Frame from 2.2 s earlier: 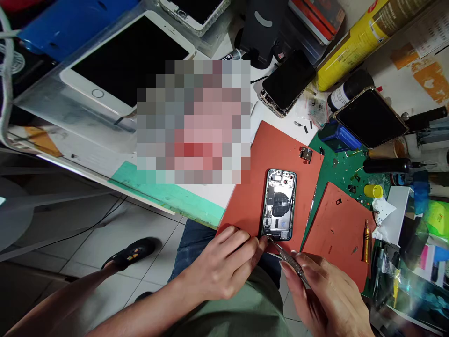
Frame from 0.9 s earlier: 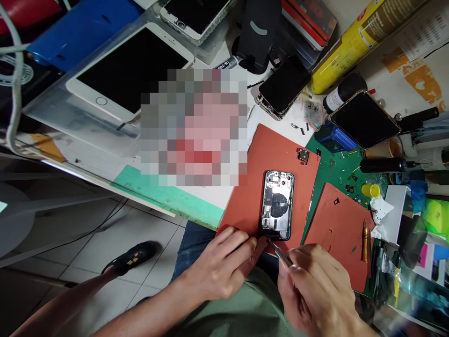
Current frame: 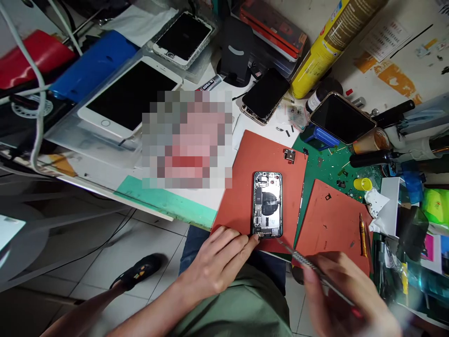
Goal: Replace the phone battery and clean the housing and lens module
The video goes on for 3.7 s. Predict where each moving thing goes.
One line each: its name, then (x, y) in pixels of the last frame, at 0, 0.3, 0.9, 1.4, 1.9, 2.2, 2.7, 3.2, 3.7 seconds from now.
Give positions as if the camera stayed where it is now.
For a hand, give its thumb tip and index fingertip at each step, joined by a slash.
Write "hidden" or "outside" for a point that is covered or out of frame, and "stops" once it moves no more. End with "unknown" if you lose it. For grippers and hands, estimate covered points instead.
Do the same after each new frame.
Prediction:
silver precision screwdriver with red cap: (317, 272) (380, 265) (365, 237) (362, 230) stops
tiny metal phone part: hidden hidden (325, 224) (326, 223) (328, 220) (324, 228) (271, 258) (267, 232) (260, 225)
left hand: (245, 248)/(259, 238) (242, 244)/(259, 233) (241, 232)/(268, 232) (242, 231)/(268, 228) (244, 231)/(268, 227) (262, 251)/(278, 246) (270, 261)/(268, 271) (241, 247)/(251, 243) (245, 241)/(256, 235)
right hand: (311, 264)/(309, 275) (372, 270)/(394, 285) (357, 245)/(355, 237) (338, 229)/(328, 227) (342, 227)/(332, 228) (337, 232)/(328, 232) (282, 262)/(278, 257) (270, 233)/(266, 243) (263, 225)/(259, 234)

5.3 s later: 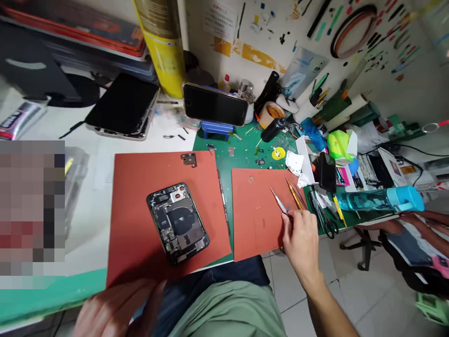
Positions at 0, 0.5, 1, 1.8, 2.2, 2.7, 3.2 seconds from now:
silver precision screwdriver with red cap: (281, 206) (307, 226) (291, 219) (223, 249) (213, 253) stops
right hand: (285, 216)/(285, 216) (309, 227)/(312, 231) (285, 218)/(302, 212) (226, 247)/(238, 228) (217, 252)/(230, 232) (218, 255)/(231, 234) (219, 255)/(231, 236)

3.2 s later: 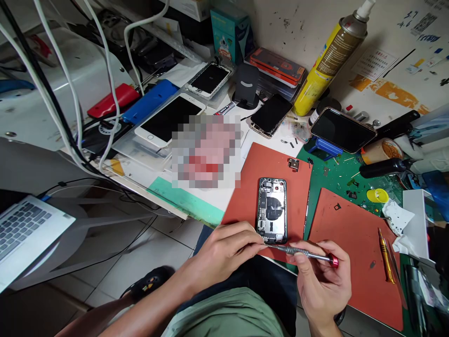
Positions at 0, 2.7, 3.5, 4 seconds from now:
silver precision screwdriver with red cap: (303, 253) (283, 246) (267, 232) (268, 236)
left hand: (258, 246)/(268, 246) (249, 251)/(257, 248) stops
right hand: (299, 256)/(319, 246) (285, 251)/(276, 244) (275, 236)/(267, 242) (274, 241)/(265, 247)

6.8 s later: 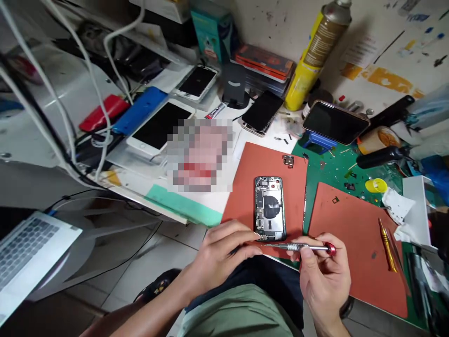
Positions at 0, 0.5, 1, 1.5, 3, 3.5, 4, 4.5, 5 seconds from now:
silver precision screwdriver with red cap: (300, 247) (298, 248) (299, 250) (298, 249) (293, 251) (283, 245) (281, 245) (280, 244) (269, 242)
left hand: (259, 248)/(262, 239) (255, 246)/(263, 246) (256, 243)/(261, 243) (255, 243)/(261, 243) (257, 262)/(263, 247) (257, 262)/(264, 244) (259, 265)/(263, 246) stops
right hand: (305, 249)/(317, 242) (301, 251)/(314, 244) (300, 255)/(315, 248) (296, 253)/(312, 247) (292, 255)/(291, 252) (283, 244)/(277, 239) (280, 244)/(273, 236) (279, 243)/(271, 237) (275, 250)/(265, 250)

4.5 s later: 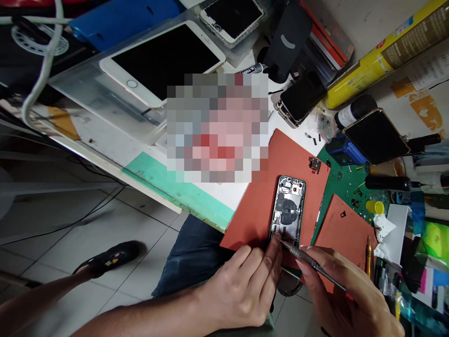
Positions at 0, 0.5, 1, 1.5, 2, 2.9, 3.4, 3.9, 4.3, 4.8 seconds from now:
silver precision screwdriver with red cap: (313, 265) (299, 260) (292, 256) (290, 256) (289, 255) (289, 250) (354, 276) (343, 275) (333, 267) (324, 264)
left hand: (272, 277)/(280, 254) (274, 276)/(281, 257) (274, 275)/(279, 258) (274, 276)/(278, 258) (274, 276)/(282, 254) (274, 276)/(281, 257) (266, 277)/(279, 255) (268, 268)/(283, 251) (268, 261)/(283, 246) (264, 259)/(283, 247)
right hand: (306, 261)/(306, 256) (302, 268)/(301, 273) (301, 265)/(295, 273) (298, 261)/(293, 274) (299, 259)/(293, 268) (291, 262)/(287, 267) (341, 266)/(347, 279) (332, 265)/(354, 268) (324, 257)/(339, 261) (316, 263)/(318, 259)

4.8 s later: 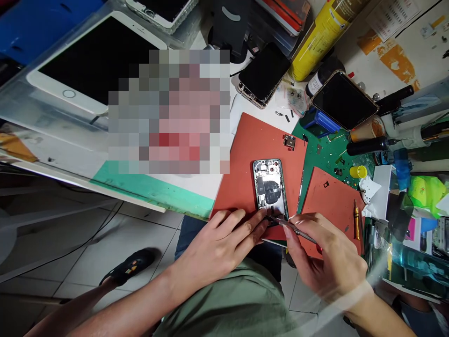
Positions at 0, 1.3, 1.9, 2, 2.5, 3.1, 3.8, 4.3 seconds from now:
silver precision screwdriver with red cap: (296, 230) (283, 222) (285, 223) (285, 224) (305, 245) (298, 245) (290, 244) (284, 239)
left hand: (251, 238)/(266, 225) (254, 237)/(267, 224) (255, 238)/(267, 224) (255, 237)/(268, 223) (249, 237)/(260, 228) stops
right hand: (291, 231)/(289, 227) (286, 225)/(283, 229) (286, 225)/(287, 237) (286, 225)/(285, 235) (297, 238)/(306, 245) (294, 241)/(296, 248) (288, 239)/(284, 243) (284, 239)/(282, 247)

